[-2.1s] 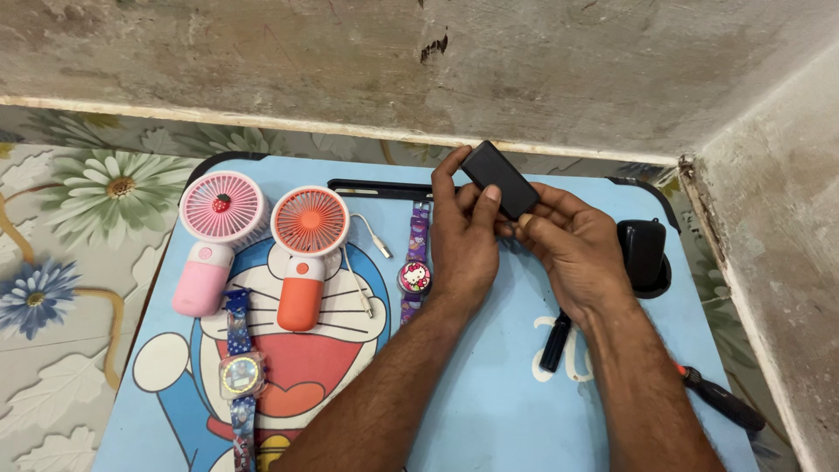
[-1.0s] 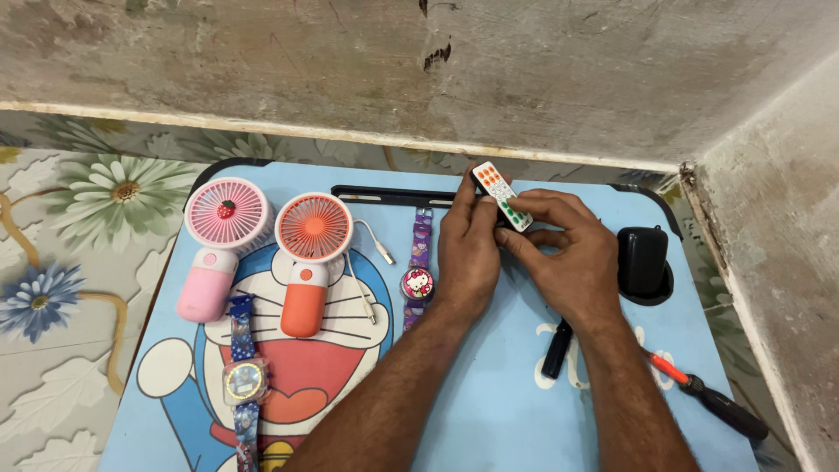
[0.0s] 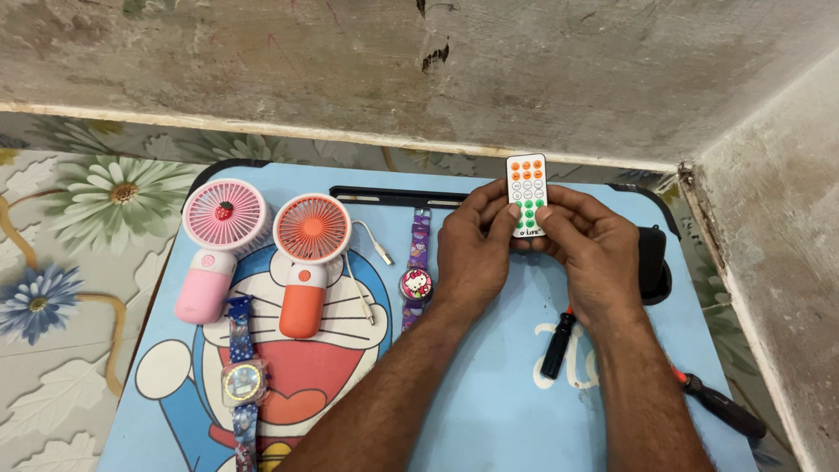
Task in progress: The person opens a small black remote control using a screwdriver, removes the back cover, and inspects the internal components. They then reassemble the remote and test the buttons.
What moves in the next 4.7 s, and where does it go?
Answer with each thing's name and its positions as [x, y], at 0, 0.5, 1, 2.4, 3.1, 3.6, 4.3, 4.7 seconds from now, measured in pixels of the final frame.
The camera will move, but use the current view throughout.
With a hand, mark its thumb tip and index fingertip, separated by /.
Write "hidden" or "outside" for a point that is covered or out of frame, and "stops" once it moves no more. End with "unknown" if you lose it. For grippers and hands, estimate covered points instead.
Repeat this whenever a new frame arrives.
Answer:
small black remote with white button face: [527, 195] [529, 189] [530, 190] [531, 181] [530, 186] [530, 199] [530, 212] [535, 214]
left hand: [514, 208]/[509, 185] [517, 208]/[509, 178] [518, 215]/[512, 185] [519, 210]/[519, 195] [519, 204]/[516, 207] [519, 205]/[516, 211] [514, 199]/[519, 209] [515, 200]/[519, 200]
right hand: [541, 213]/[539, 192] [538, 215]/[541, 189] [540, 218]/[540, 192] [534, 221]/[537, 194] [537, 227]/[541, 189] [547, 209]/[538, 195] [551, 211]/[535, 210] [554, 210]/[539, 197]

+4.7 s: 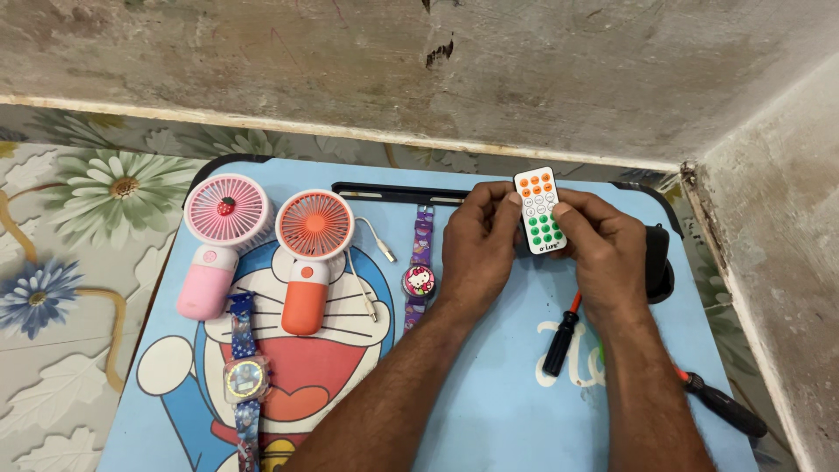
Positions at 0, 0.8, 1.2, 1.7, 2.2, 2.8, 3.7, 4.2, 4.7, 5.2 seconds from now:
small black remote with white button face: [539, 211] [539, 222] [540, 236] [543, 238] [543, 234] [547, 232] [516, 218] [514, 215] [558, 216] [552, 209]
left hand: [519, 197]/[523, 197] [516, 195]/[520, 195] [526, 203]/[527, 205] [531, 205]/[530, 203] [527, 204]/[532, 204] [529, 204]/[533, 203] [485, 191]/[491, 172] [485, 187]/[501, 185] [548, 220]/[542, 206] [541, 222]/[539, 203]
right hand: [558, 207]/[544, 194] [552, 211]/[541, 201] [552, 207]/[545, 197] [555, 207]/[547, 203] [556, 205]/[544, 200] [558, 200]/[548, 193] [528, 227]/[543, 183] [513, 244]/[527, 193] [585, 200]/[583, 179] [558, 210]/[559, 194]

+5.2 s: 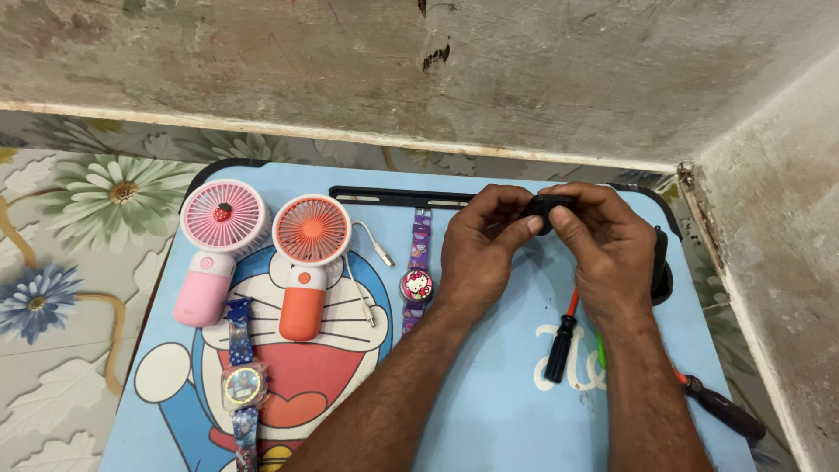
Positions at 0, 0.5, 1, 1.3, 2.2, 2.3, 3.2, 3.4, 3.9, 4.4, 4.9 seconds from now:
small black remote with white button face: [548, 211] [548, 231] [558, 230] [565, 231] [563, 236] [563, 237] [568, 210] [573, 210] [579, 194] [581, 188] [576, 188]
left hand: [537, 224]/[535, 205] [530, 212]/[534, 194] [530, 221]/[530, 215] [533, 227]/[537, 214] [537, 244]/[536, 226] [538, 243]/[536, 227] [525, 214]/[529, 197] [532, 221]/[532, 197] [539, 225]/[538, 202] [542, 225]/[540, 210] [535, 220]/[537, 208]
right hand: [554, 212]/[555, 196] [544, 216]/[552, 187] [525, 257]/[536, 195] [547, 260]/[541, 200] [550, 258]/[545, 212] [551, 259]/[545, 210] [544, 241]/[560, 190] [558, 224]/[574, 179] [578, 197]/[607, 159] [575, 191]/[613, 148] [571, 193]/[610, 152]

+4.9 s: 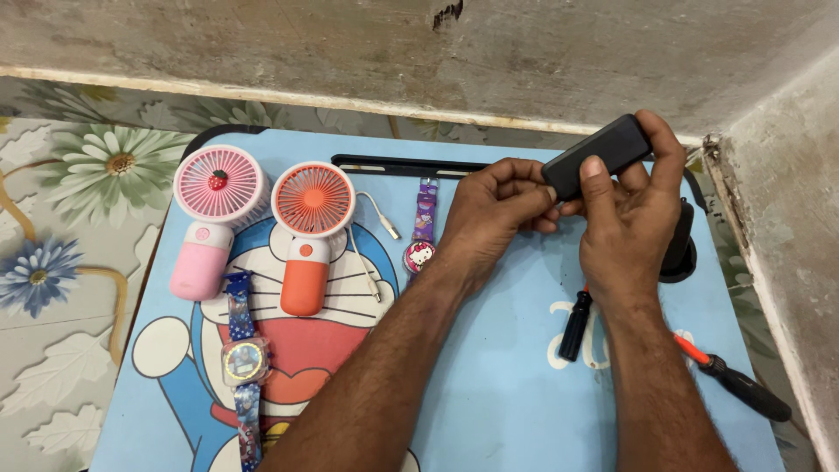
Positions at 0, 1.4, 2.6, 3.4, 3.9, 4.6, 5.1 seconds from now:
small black remote with white button face: [596, 157] [593, 157] [590, 159] [588, 157] [589, 160] [524, 147] [528, 162]
left hand: [550, 192]/[552, 180] [543, 183]/[550, 175] [544, 189]/[550, 182] [545, 190]/[546, 179] [549, 184]/[552, 162] [528, 165]/[492, 131] [533, 178]/[498, 115]
right hand: [592, 162]/[637, 117] [589, 163]/[636, 120] [588, 161]/[630, 121] [582, 162]/[631, 116] [586, 162]/[629, 124] [559, 183]/[561, 165] [571, 182]/[571, 162]

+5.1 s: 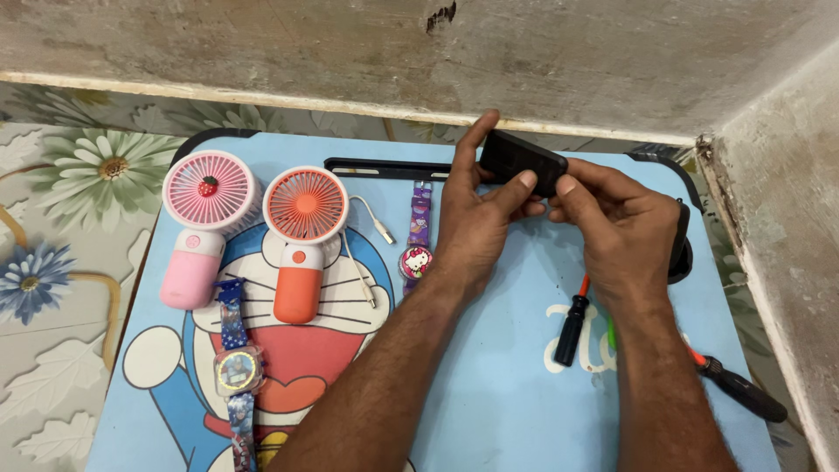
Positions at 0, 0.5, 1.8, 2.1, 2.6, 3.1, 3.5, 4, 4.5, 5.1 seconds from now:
small black remote with white button face: [522, 164] [517, 167] [514, 172] [520, 172] [528, 173] [532, 173] [538, 174] [539, 175] [541, 175] [539, 182]
left hand: [527, 180]/[492, 117] [527, 179]/[480, 127] [528, 184]/[497, 126] [530, 180]/[495, 131] [539, 181]/[505, 136] [544, 182]/[536, 133] [541, 178]/[546, 137] [541, 177]/[543, 142] [543, 177]/[545, 143] [535, 170]/[530, 152]
right hand: [566, 184]/[565, 164] [564, 185]/[559, 175] [557, 200]/[554, 193] [576, 187]/[561, 184] [580, 184]/[567, 180] [574, 187]/[566, 177] [569, 188]/[565, 175] [575, 186]/[565, 175] [581, 184]/[569, 173] [577, 189]/[579, 187]

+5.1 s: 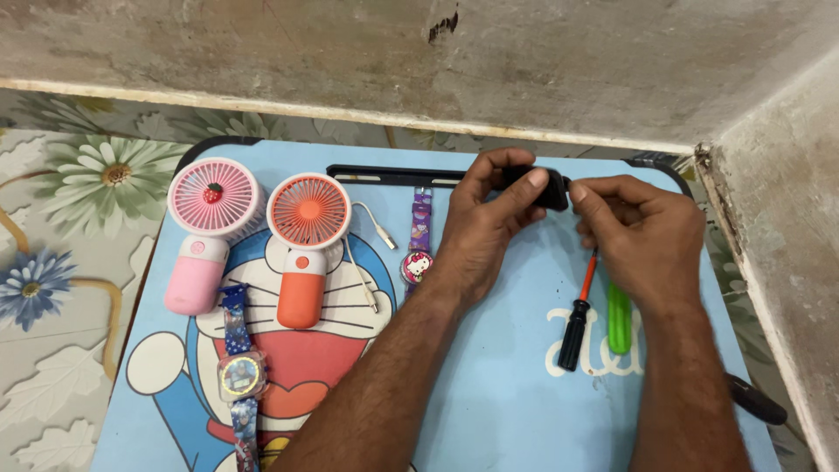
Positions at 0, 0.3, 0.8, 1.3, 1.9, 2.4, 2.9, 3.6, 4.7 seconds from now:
small black remote with white button face: [540, 187] [539, 191] [531, 188] [528, 187] [525, 185] [524, 183] [527, 184] [528, 183] [535, 185]
screwdriver with black handle and orange shaft: [582, 300] [582, 300] [575, 295] [585, 248] [699, 179] [682, 189] [678, 199] [668, 210] [700, 199]
left hand: [537, 176]/[531, 158] [532, 176]/[529, 164] [513, 163]/[520, 162] [507, 157]/[537, 160] [503, 153]/[537, 154] [502, 156]/[529, 150] [505, 158]/[529, 154] [508, 155]/[528, 158] [516, 155]/[535, 167]
right hand: [578, 195]/[580, 193] [588, 211]/[606, 204] [571, 260]/[591, 234] [607, 199]/[591, 181] [618, 166]/[584, 167] [578, 176]/[566, 177] [575, 175]/[575, 176] [569, 178]/[570, 183] [600, 170]/[586, 175]

